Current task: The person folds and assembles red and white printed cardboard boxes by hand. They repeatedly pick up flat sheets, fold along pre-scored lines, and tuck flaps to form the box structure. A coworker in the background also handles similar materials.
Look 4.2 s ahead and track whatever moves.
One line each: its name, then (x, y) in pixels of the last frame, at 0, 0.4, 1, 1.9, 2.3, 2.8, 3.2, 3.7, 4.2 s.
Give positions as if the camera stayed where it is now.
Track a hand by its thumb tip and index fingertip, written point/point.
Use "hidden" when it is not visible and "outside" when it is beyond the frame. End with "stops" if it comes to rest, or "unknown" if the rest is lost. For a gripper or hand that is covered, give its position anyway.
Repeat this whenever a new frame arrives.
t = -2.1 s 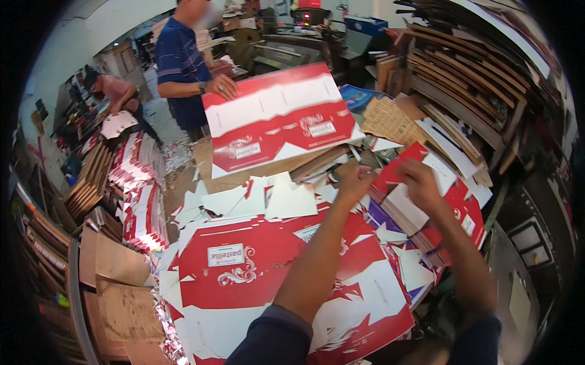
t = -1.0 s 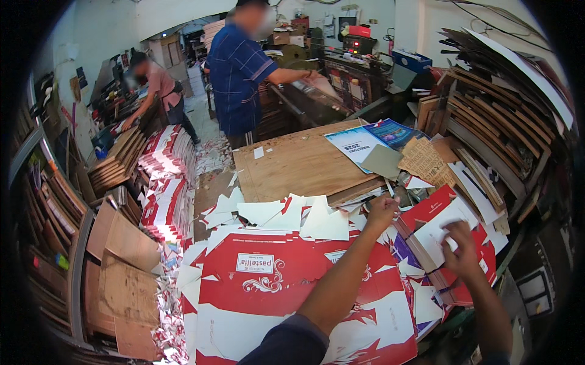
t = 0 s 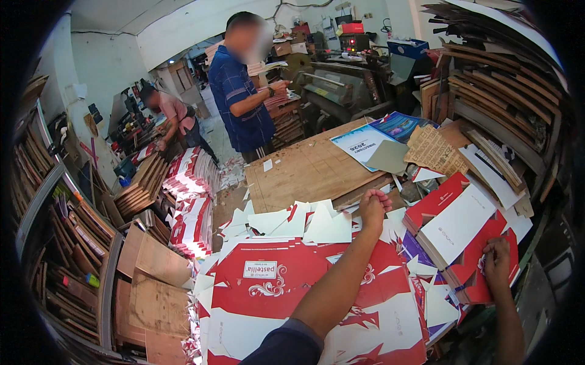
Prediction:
left hand: (377, 196)/(381, 193) (376, 197)/(381, 193) (413, 204)/(410, 199) (425, 220)/(412, 204) (429, 237)/(415, 201) stops
right hand: (492, 256)/(490, 253) (491, 254)/(489, 253) (491, 254)/(489, 254) (477, 319)/(510, 265) (486, 313)/(512, 262) (489, 313)/(512, 265) (488, 312)/(518, 261) stops

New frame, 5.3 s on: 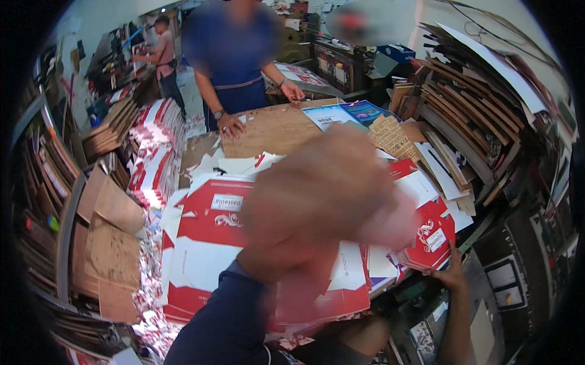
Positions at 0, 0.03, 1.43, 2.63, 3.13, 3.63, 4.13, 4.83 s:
stack of red and white die-cut box blanks: (218, 241) (218, 241) (235, 245) (231, 241) (187, 205) (194, 196) (192, 182) (195, 198)
left hand: (366, 257)/(397, 212) (296, 326)/(361, 268) (208, 258)/(192, 238) (211, 259)/(189, 237) (153, 246)/(154, 234) (166, 232)/(162, 213) (180, 234)/(172, 213) (184, 243)/(176, 219)
right hand: (428, 281)/(455, 246) (431, 284)/(459, 248) (284, 204)/(303, 195) (265, 181)/(280, 180) (202, 153)/(222, 124) (260, 185)/(292, 140) (260, 213)/(288, 170) (294, 190)/(291, 174)

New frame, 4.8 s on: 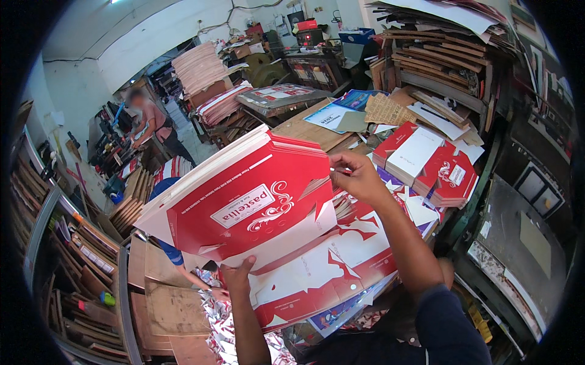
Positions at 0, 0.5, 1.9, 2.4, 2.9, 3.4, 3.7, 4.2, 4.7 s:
stack of red and white die-cut box blanks: (254, 212) (253, 211) (245, 201) (248, 201) (252, 209) (256, 208) (276, 201) (293, 180) (268, 198)
bunch of red and white cardboard offcuts: hidden hidden hidden hidden hidden hidden hidden (220, 170) (176, 185)
left hand: (253, 257)/(238, 242) (251, 256)/(233, 241) (244, 255)/(231, 242) (251, 254)/(235, 241) (252, 257)/(234, 240) (255, 253)/(238, 236) (265, 246)/(252, 233) (227, 252)/(205, 242) (177, 177)/(197, 172)
right hand: (328, 174)/(321, 163) (330, 162)/(327, 159) (321, 184)/(331, 146) (312, 208)/(314, 160) (333, 199)/(326, 161) (306, 219)/(310, 199) (318, 213)/(324, 199) (325, 208)/(327, 182) (316, 209)/(319, 184)

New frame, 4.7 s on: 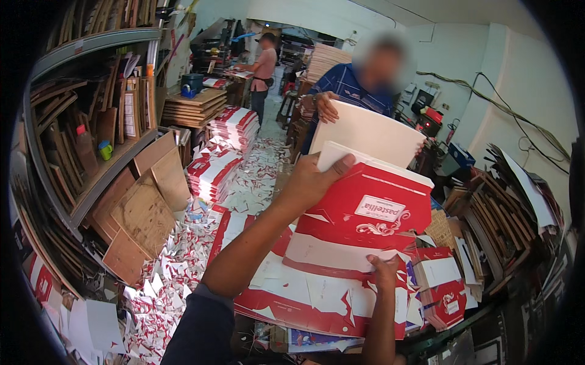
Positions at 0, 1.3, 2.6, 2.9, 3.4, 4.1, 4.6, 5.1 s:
bunch of red and white cardboard offcuts: (331, 157) (275, 156) (304, 159) (287, 155) (295, 179) (202, 207) hidden hidden
left hand: (352, 157)/(347, 163) (282, 156)/(281, 156) (305, 178)/(303, 176) (304, 163)/(310, 181) (287, 175)/(285, 184) (215, 210)/(194, 202) (314, 216)/(316, 204) (306, 212)/(311, 209)

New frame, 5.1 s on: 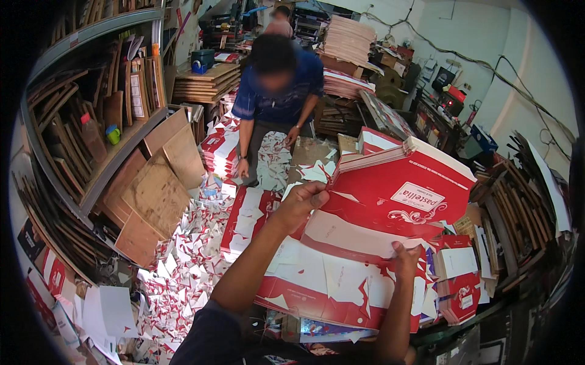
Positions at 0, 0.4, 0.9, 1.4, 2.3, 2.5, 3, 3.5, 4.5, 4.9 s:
stack of red and white die-cut box blanks: (388, 208) (388, 199) (385, 193) (379, 204) (377, 198) (375, 196) (372, 203) (341, 243) (355, 264) (386, 268)
left hand: (326, 193)/(331, 189) (352, 189)/(342, 182) (354, 182)/(344, 170) (351, 207)/(340, 169) (339, 197)/(327, 167) (332, 198)/(320, 167) (344, 203)/(336, 173) (314, 208)/(305, 197) (408, 217)/(392, 220) (414, 198)/(402, 215)
right hand: (395, 242)/(404, 229) (393, 239)/(402, 229) (391, 237)/(404, 229) (386, 240)/(393, 234) (430, 223)/(425, 216) (435, 222)/(435, 209) (401, 241)/(399, 229) (388, 249)/(381, 248) (390, 256)/(392, 260) (409, 260)/(421, 262)

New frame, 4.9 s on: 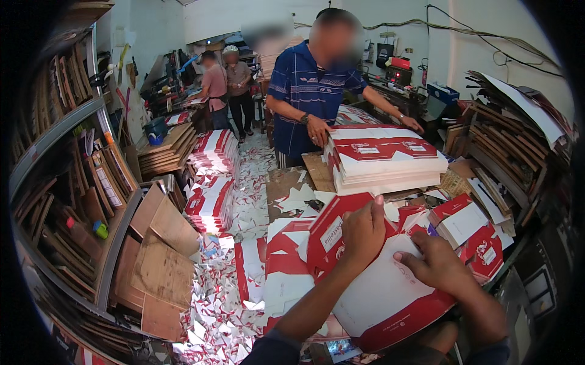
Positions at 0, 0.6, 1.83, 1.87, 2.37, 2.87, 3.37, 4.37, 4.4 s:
stack of red and white die-cut box blanks: (379, 274) (380, 279) (373, 295) (376, 295) (366, 300) (364, 300) (385, 255) (375, 246) (375, 246)
bundle of long cardboard trim strips: hidden hidden hidden hidden (365, 243) (332, 187) hidden hidden hidden
left hand: (380, 198)/(377, 216) (367, 206)/(370, 218) (325, 214)/(340, 235) (325, 215)/(340, 237) (311, 220)/(330, 239) (331, 218)/(343, 230) (323, 183)/(334, 191) (352, 220)/(342, 192) (351, 221)/(341, 192)
right hand: (398, 259)/(413, 252) (387, 249)/(385, 219) (363, 227)/(354, 229) (364, 230)/(355, 230) (377, 225)/(370, 240) (365, 202)/(355, 175) (485, 266)/(447, 224) (379, 187)/(371, 193) (381, 182)/(373, 189)

